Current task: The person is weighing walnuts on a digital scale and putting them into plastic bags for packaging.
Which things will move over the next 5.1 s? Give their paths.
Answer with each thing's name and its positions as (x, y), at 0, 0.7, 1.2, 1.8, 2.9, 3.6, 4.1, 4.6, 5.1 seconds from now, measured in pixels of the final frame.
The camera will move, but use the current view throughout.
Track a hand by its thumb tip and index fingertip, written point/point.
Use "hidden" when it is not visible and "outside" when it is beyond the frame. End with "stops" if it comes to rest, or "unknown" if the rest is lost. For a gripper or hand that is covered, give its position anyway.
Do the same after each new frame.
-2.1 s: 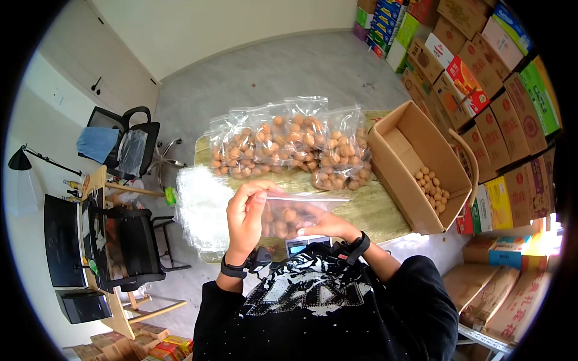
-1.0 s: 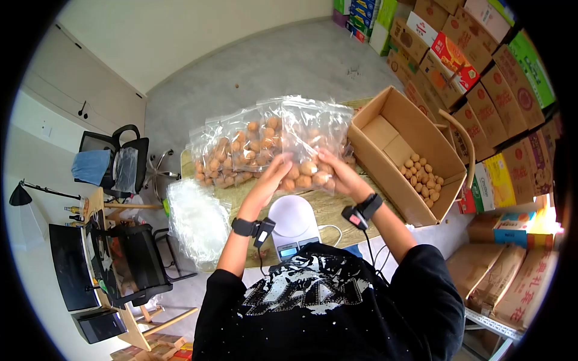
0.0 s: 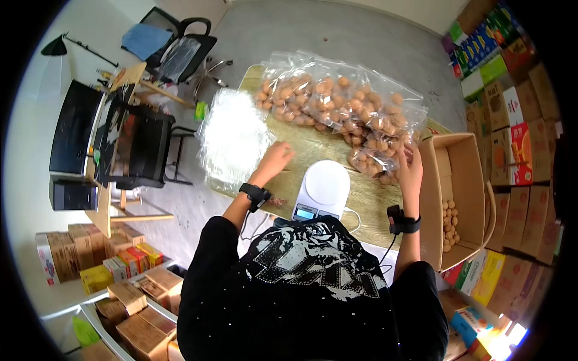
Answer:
clear zip bag for walnuts: hidden (243, 160) (323, 187) (389, 210) (457, 217) (447, 212) (437, 215) (434, 216) (415, 218)
left hand: (292, 155)/(288, 149) (253, 164)/(254, 158) (321, 205)/(325, 200) (384, 231)/(384, 230) (446, 235)/(445, 234) (444, 221)/(445, 216) (419, 220)/(419, 215) (418, 219)/(418, 214) (408, 220)/(407, 213)
right hand: (400, 151)/(405, 144) (380, 181)/(380, 178) (366, 175)/(354, 183) (402, 221)/(390, 223) (458, 232)/(457, 238) (446, 233)/(444, 237) (451, 230)/(453, 235) (450, 229)/(447, 232) (461, 206)/(456, 201)

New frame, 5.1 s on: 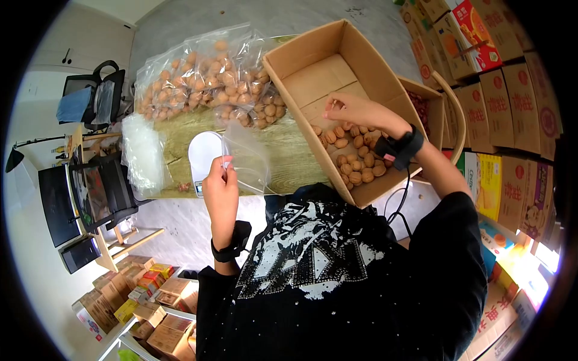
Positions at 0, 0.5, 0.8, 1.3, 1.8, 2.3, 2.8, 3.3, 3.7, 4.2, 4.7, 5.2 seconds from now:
clear zip bag for walnuts: (247, 161) (239, 171) (239, 172) (237, 174) (236, 174) (238, 174) (237, 174) (238, 174) (237, 173) (239, 173) (247, 169) (280, 152)
handful of walnuts: hidden hidden hidden hidden hidden hidden hidden hidden hidden (319, 119) (327, 103) (289, 156)
left hand: (230, 167)/(230, 160) (224, 179)/(225, 176) (224, 180)/(225, 178) (221, 183)/(224, 181) (220, 182)/(222, 180) (222, 181)/(224, 180) (222, 182)/(223, 181) (223, 183)/(225, 181) (223, 182)/(224, 181) (224, 181)/(225, 180) (232, 167)/(231, 163) (268, 148)/(267, 164)
right hand: (324, 117)/(328, 112) (323, 149)/(315, 124) (321, 148)/(313, 125) (321, 145)/(309, 126) (319, 142)/(315, 126) (317, 140)/(312, 123) (319, 136)/(305, 120) (321, 134)/(311, 122) (322, 131)/(314, 121) (318, 137)/(306, 125) (322, 111)/(321, 100) (288, 137)/(278, 145)

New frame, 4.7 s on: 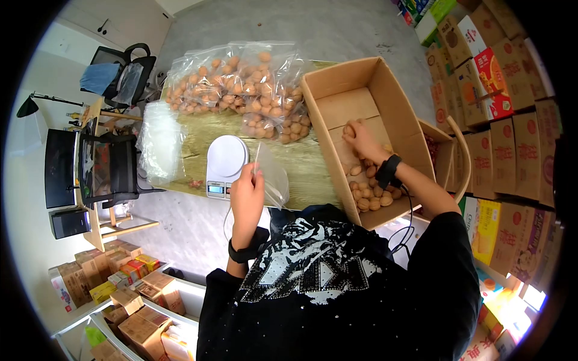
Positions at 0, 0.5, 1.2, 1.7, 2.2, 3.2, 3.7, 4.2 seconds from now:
clear zip bag for walnuts: (272, 177) (306, 166) (282, 173) (269, 175) (270, 177) (301, 173) (289, 176) (283, 180)
handful of walnuts: (350, 132) (318, 171) (283, 170) (269, 173) (271, 175) hidden hidden hidden
handful of walnuts: hidden hidden hidden hidden hidden (302, 174) (290, 178) (285, 183)
left hand: (259, 172)/(258, 168) (297, 161)/(291, 176) (269, 169)/(272, 186) (255, 174)/(261, 187) (257, 173)/(261, 186) (289, 168)/(290, 186) (271, 168)/(275, 184) (265, 172)/(270, 190)
right hand: (345, 138)/(345, 127) (322, 153)/(309, 159) (353, 150)/(355, 137) (336, 178)/(335, 165) (339, 166)/(337, 153) (306, 170)/(297, 165) (361, 143)/(363, 129) (357, 168)/(360, 154)

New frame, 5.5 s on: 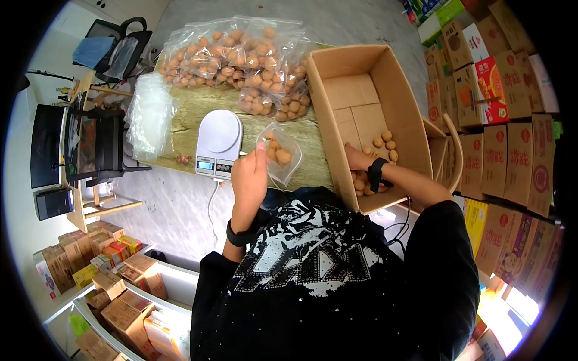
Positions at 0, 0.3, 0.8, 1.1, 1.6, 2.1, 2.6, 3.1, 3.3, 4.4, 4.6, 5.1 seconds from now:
clear zip bag for walnuts: (279, 154) (278, 152) (292, 152) (287, 154) (273, 158) (211, 183) (214, 126) (216, 114) stops
handful of walnuts: (282, 156) (278, 156) (293, 156) hidden hidden hidden hidden hidden hidden hidden hidden hidden
handful of walnuts: hidden (351, 139) (316, 154) (285, 152) (271, 154) hidden hidden hidden hidden hidden hidden hidden
left hand: (261, 145)/(265, 164) (260, 145)/(265, 162) (277, 139)/(276, 159) (272, 142)/(272, 162) (256, 146)/(253, 161) (208, 167)/(195, 172) (160, 100)/(174, 99) (202, 130)/(203, 118) (201, 130)/(203, 120) (180, 128)/(182, 119) stops
right hand: (336, 161)/(334, 153) (345, 142)/(346, 138) (312, 154)/(299, 146) (299, 152)/(287, 143) (311, 141)/(306, 121) (255, 172)/(231, 145) (218, 131)/(216, 135) (220, 117)/(223, 119) (217, 122)/(224, 121) (246, 118)/(253, 116) stops

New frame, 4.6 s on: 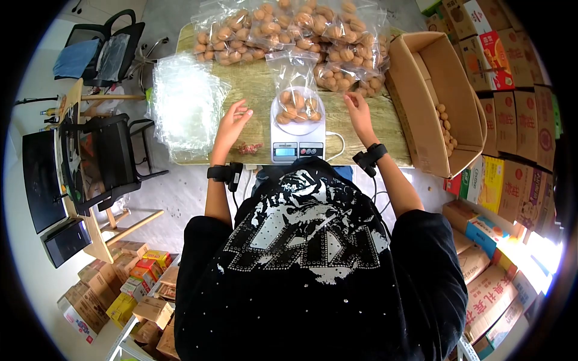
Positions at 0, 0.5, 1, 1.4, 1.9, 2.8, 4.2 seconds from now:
clear zip bag for walnuts: (296, 92) (296, 92) (295, 92) (294, 91) (305, 66) (313, 89) (327, 83)
left hand: (250, 112)/(244, 101) (251, 114)/(246, 104) (266, 65)/(269, 67) (266, 65)/(268, 65) (256, 60)/(260, 58) (289, 50)/(291, 42) (316, 49)/(311, 44)
right hand: (344, 97)/(345, 95) (343, 96)/(343, 96) (310, 64)/(312, 63) (315, 59)/(313, 59) (352, 52)/(347, 53) (339, 64)/(348, 55) (374, 67)/(381, 59)

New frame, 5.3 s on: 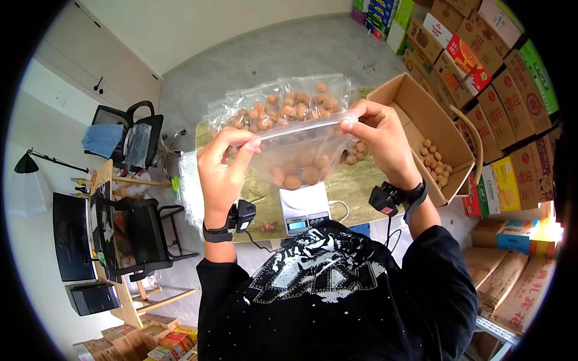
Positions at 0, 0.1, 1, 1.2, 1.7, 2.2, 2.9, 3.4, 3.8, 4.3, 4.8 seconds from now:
clear zip bag for walnuts: (301, 155) (303, 154) (322, 175) (321, 176) (336, 184) (325, 172) (288, 161) (230, 107) (231, 111) stops
left hand: (256, 143)/(254, 139) (255, 144)/(252, 138) (311, 165)/(307, 162) (312, 171)/(307, 168) (288, 194)/(277, 192) (325, 192)/(328, 168) (273, 173)/(277, 159) (223, 109)/(228, 112) (226, 112)/(214, 111) (215, 126)/(207, 124) (224, 192)/(218, 188)
right hand: (343, 125)/(344, 125) (343, 123)/(346, 125) (328, 165)/(330, 160) (332, 166)/(331, 161) (377, 171)/(373, 165) (341, 143)/(341, 142) (319, 111)/(309, 106) (388, 151)/(380, 151) (387, 157)/(381, 159) (374, 155)/(368, 158) (348, 162)/(345, 165)

